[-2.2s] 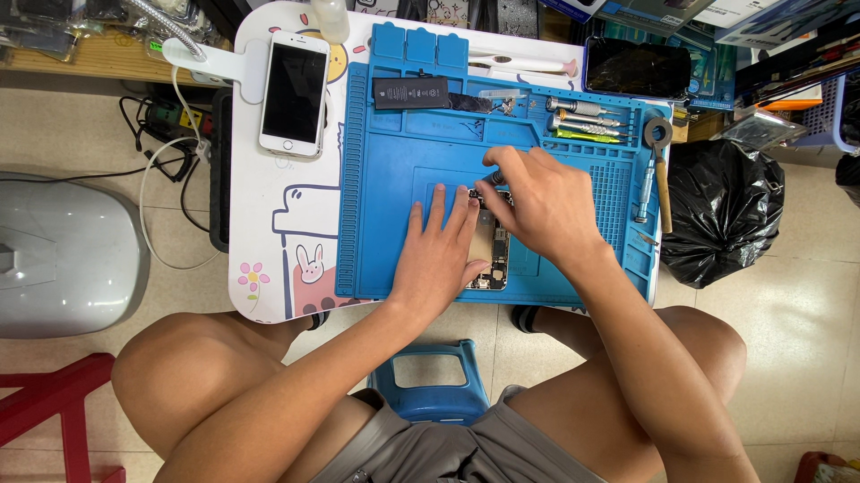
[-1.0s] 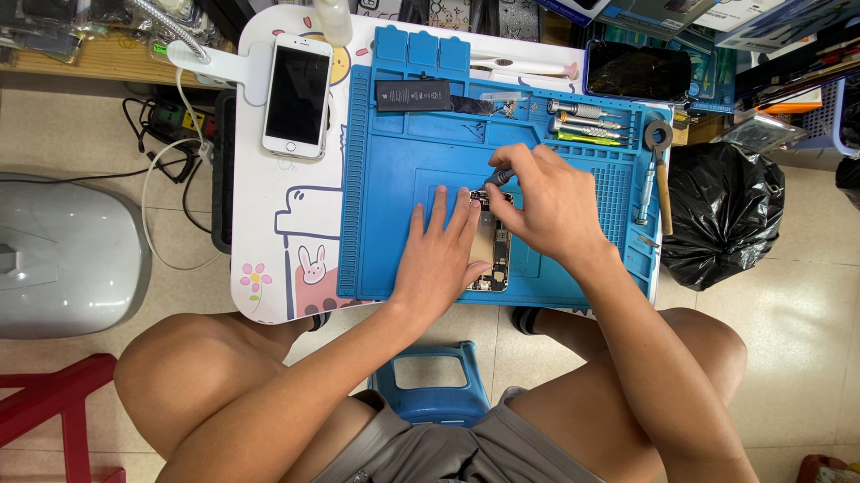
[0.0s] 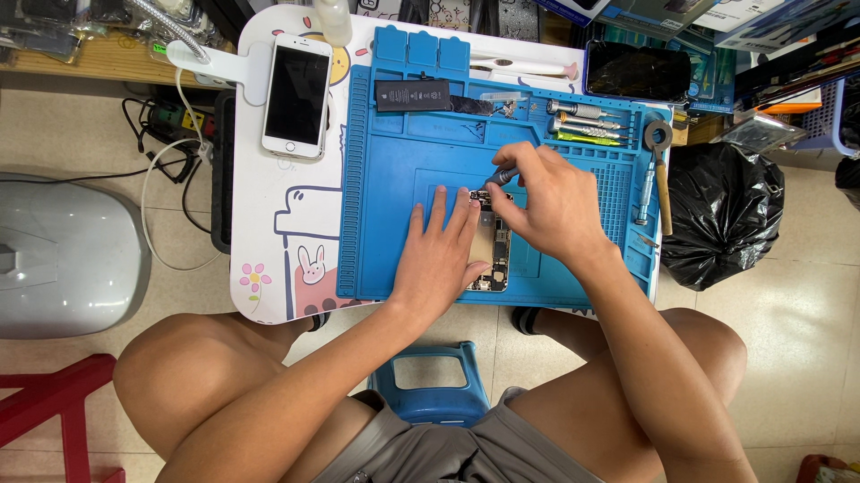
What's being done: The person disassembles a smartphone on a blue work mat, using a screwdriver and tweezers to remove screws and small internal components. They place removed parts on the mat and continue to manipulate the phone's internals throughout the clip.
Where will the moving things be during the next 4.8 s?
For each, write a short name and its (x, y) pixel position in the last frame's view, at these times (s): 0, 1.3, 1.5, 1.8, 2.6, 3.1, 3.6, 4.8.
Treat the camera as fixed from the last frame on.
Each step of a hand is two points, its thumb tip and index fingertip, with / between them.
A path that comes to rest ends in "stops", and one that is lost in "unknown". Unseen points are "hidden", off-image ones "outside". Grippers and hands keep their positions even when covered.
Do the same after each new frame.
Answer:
silver precision screwdriver: (503, 176) (667, 169) (652, 177) (622, 195) stops
curved metal tweezers: hidden (569, 236) (569, 236) (569, 236) (569, 236) (557, 215) (529, 218) (519, 203)
right hand: (489, 181)/(497, 161) (658, 168)/(674, 161) (646, 175)/(657, 171) (617, 198)/(628, 188) (593, 198)/(598, 197) (553, 217)/(561, 215) (525, 212)/(526, 188) (503, 197)/(502, 195)

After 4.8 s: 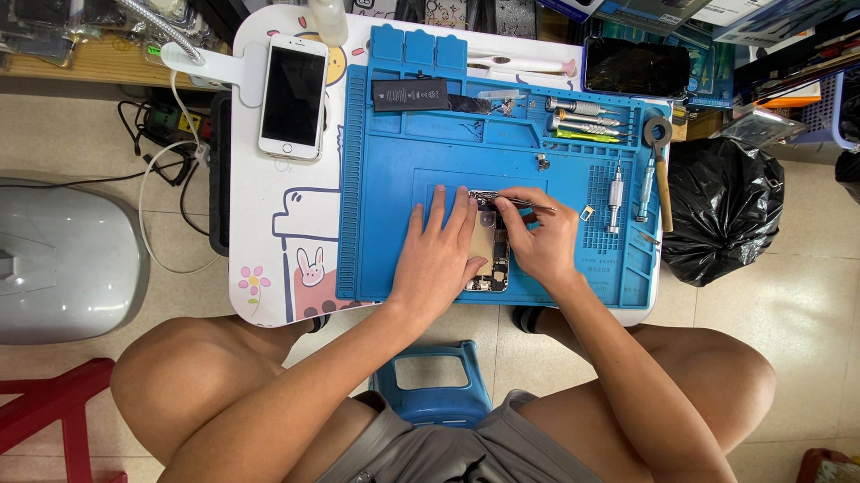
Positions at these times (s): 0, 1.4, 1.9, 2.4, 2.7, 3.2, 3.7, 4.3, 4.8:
curved metal tweezers: (517, 203) (467, 177) (468, 177) (473, 162) (473, 167) (481, 169) (486, 171) stops
left hand: (486, 262)/(471, 203) (448, 210)/(420, 158) (451, 207)/(425, 153) (450, 206)/(430, 149) (450, 207)/(431, 153) (451, 206)/(424, 148) (452, 207)/(433, 155) stops
right hand: (501, 197)/(500, 195) (452, 166)/(443, 164) (453, 167)/(444, 163) (460, 159)/(455, 152) (460, 163)/(455, 156) (471, 166)/(466, 161) (476, 169)/(471, 163) stops

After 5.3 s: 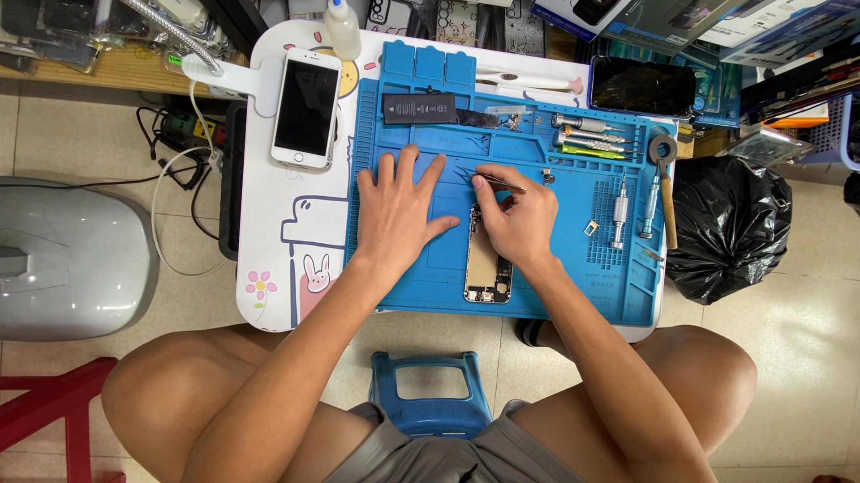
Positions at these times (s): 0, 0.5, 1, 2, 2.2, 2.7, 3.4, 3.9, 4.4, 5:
silver precision screwdriver: (619, 212) (619, 212) (619, 212) (619, 212) (619, 212) (619, 212) (619, 212) (621, 207) (647, 180) (555, 208)
curved metal tweezers: (493, 181) (485, 175) (481, 175) (519, 182) (547, 205) (547, 237) (539, 245) stops
left hand: (456, 220)/(440, 160) (457, 219)/(433, 167) (457, 219)/(435, 167) (458, 220)/(435, 165) (458, 220)/(435, 171) (488, 274)/(479, 225) (489, 273)/(480, 228) (488, 274)/(477, 228) (487, 276)/(480, 228) (500, 284)/(487, 233)
right hand: (482, 178)/(479, 170) (475, 172)/(470, 167) (469, 171)/(463, 166) (502, 178)/(498, 169) (530, 193)/(524, 182) (534, 258)/(538, 236) (552, 240)/(558, 224) (613, 225)/(625, 239) (647, 201)/(653, 210) (553, 195)/(559, 201)

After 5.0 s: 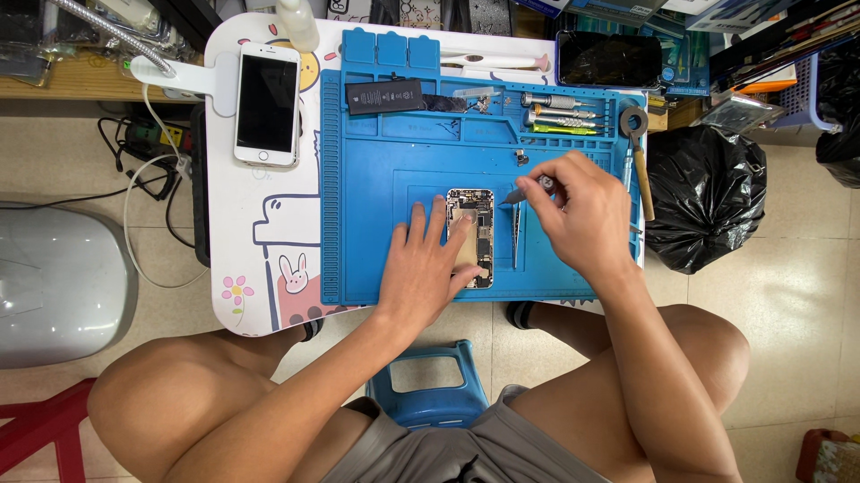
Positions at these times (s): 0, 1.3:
silver precision screwdriver: (528, 189) (473, 177)
left hand: (481, 270)/(464, 220) (479, 277)/(455, 205)
right hand: (524, 176)/(531, 181) (462, 186)/(472, 168)

